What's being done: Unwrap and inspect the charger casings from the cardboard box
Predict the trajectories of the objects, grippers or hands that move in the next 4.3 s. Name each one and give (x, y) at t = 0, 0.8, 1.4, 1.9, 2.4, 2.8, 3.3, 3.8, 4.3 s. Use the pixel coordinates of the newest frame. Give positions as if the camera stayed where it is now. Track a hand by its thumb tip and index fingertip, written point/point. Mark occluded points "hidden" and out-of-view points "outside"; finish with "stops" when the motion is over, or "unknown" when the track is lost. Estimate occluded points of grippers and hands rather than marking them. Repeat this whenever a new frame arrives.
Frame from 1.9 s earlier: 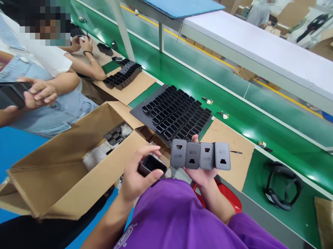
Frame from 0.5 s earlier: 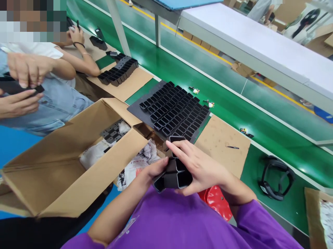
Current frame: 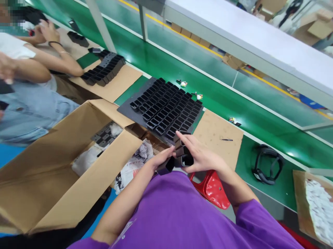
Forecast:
dark grey charger casing: (165, 166) (189, 151) (199, 144) (195, 144) (195, 144) (197, 142) (197, 132) (198, 124) (228, 147)
dark grey charger casing: (185, 159) (201, 144) (203, 142) (200, 142) (200, 142) (202, 141) (205, 130) (216, 117) (257, 138)
dark grey charger casing: (182, 151) (204, 141) (207, 140) (205, 140) (205, 142) (207, 141) (218, 128) (262, 115) outside
dark grey charger casing: (178, 140) (208, 138) (210, 137) (209, 139) (210, 141) (213, 141) (229, 127) (291, 111) outside
left hand: (174, 148)/(181, 153) (201, 153)/(196, 138) (202, 148)/(198, 138) (199, 149)/(193, 137) (198, 147)/(196, 139) (201, 145)/(198, 137) (201, 135)/(204, 120) (206, 124)/(215, 95) (238, 146)/(261, 107)
right hand: (184, 167)/(179, 131) (203, 141)/(209, 132) (203, 147)/(211, 135) (204, 144)/(210, 137) (203, 145)/(210, 140) (205, 144)/(213, 139) (215, 134)/(232, 123) (242, 123)/(315, 101) unknown

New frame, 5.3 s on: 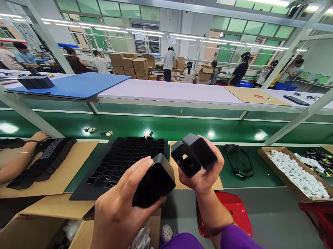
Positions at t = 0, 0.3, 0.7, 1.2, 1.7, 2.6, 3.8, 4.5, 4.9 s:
dark grey charger casing: (145, 192) (143, 193) (140, 192) (141, 191) (141, 192) (139, 192) (148, 189) (149, 194) (150, 196)
dark grey charger casing: (161, 176) (159, 177) (156, 178) (156, 178) (155, 178) (153, 179) (157, 179) (159, 183) (161, 185)
dark grey charger casing: (186, 159) (186, 165) (182, 169) (182, 172) (181, 172) (172, 166) (187, 169) (193, 160) (194, 163)
dark grey charger casing: (200, 151) (192, 150) (185, 153) (186, 154) (185, 155) (177, 152) (182, 167) hidden hidden
left hand: (156, 188)/(149, 163) (155, 188)/(149, 162) (152, 189)/(146, 164) (151, 188)/(146, 163) (149, 188)/(146, 165) (151, 187)/(144, 166) (157, 186)/(149, 170) (158, 192)/(152, 172) (159, 193)/(153, 173)
right hand: (176, 168)/(209, 146) (183, 178)/(199, 144) (183, 184)/(192, 149) (181, 187)/(192, 152) (181, 188)/(191, 152) (174, 175)/(177, 148) (188, 173)/(185, 165) (189, 169)/(197, 160) (187, 174)/(196, 166)

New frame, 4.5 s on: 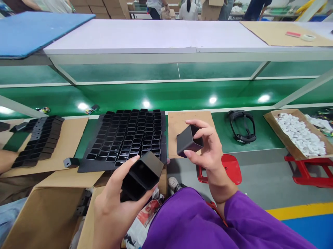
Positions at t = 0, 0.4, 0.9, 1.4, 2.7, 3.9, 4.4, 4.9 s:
dark grey charger casing: (133, 185) (135, 189) (134, 194) (134, 206) (111, 220) (124, 206) (165, 163) hidden
dark grey charger casing: (147, 170) (148, 173) (150, 179) (148, 192) (122, 203) (132, 192) (169, 158) (175, 145)
dark grey charger casing: (189, 140) (190, 147) (182, 159) (159, 186) (130, 196) (139, 187) (176, 159) (179, 141)
left hand: (147, 178)/(135, 159) (148, 181)/(135, 161) (152, 188)/(138, 167) (150, 205)/(140, 181) (134, 218)/(94, 199) (137, 206)/(119, 186) (169, 166)/(163, 156) (178, 148)/(173, 142)
right hand: (183, 152)/(194, 140) (181, 162)/(194, 152) (176, 174)/(181, 167) (162, 197)/(140, 188) (130, 221)/(111, 195) (136, 210)/(121, 185) (170, 166)/(167, 153) (178, 143)/(181, 140)

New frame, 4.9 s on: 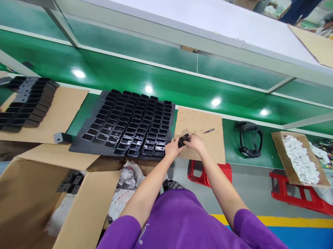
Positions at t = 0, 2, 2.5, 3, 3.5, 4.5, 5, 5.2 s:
dark grey charger casing: (181, 142) hidden outside hidden hidden hidden hidden hidden
left hand: (183, 146)/(179, 139) outside/(100, 244) outside unknown
right hand: (185, 142)/(187, 139) (82, 137)/(80, 133) outside unknown

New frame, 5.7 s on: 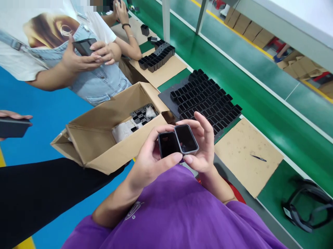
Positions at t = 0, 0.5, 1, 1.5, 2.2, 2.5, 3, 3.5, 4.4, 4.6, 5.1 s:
dark grey charger casing: (169, 145) (174, 146) (176, 145) (172, 146) (172, 146) (172, 146) (174, 146) (175, 146) (169, 144) (171, 141) (173, 142)
dark grey charger casing: (186, 139) (194, 140) (197, 141) (194, 144) (192, 144) (192, 143) (194, 143) (194, 142) (187, 139) (194, 139) (194, 139)
left hand: (181, 155)/(175, 132) (189, 160)/(182, 130) (191, 159)/(184, 129) (189, 164)/(181, 130) (187, 161)/(180, 132) (187, 159)/(180, 132) (190, 160)/(181, 133) (190, 159)/(182, 132) (188, 155)/(177, 130) (185, 151)/(180, 130) (189, 150)/(181, 128)
right hand: (182, 164)/(196, 115) (189, 168)/(209, 114) (187, 181)/(214, 117) (185, 173)/(222, 118) (180, 173)/(217, 117) (178, 175)/(215, 117) (186, 172)/(215, 115) (192, 168)/(213, 115) (188, 170)/(190, 129) (190, 161)/(196, 127) (204, 144)/(193, 128)

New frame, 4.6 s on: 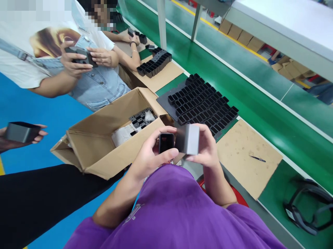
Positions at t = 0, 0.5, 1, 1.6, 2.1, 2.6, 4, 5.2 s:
dark grey charger casing: (166, 142) (167, 143) (163, 139) (158, 139) (160, 133) (157, 131) (152, 137) (155, 141)
dark grey charger casing: (187, 139) (187, 139) (186, 140) (188, 139) (187, 139) (189, 136) (176, 141) (174, 142)
left hand: (179, 151)/(175, 132) (182, 150)/(176, 130) (164, 140)/(169, 129) (152, 128)/(169, 131) (145, 120)/(172, 133) (138, 119)/(165, 126) (143, 134)/(151, 119) (149, 142)/(151, 117)
right hand: (184, 161)/(188, 128) (195, 144)/(187, 129) (199, 134)/(184, 130) (200, 134)/(186, 130) (198, 133)/(187, 131) (200, 130)/(187, 129) (184, 136)/(175, 131) (181, 136)/(174, 132)

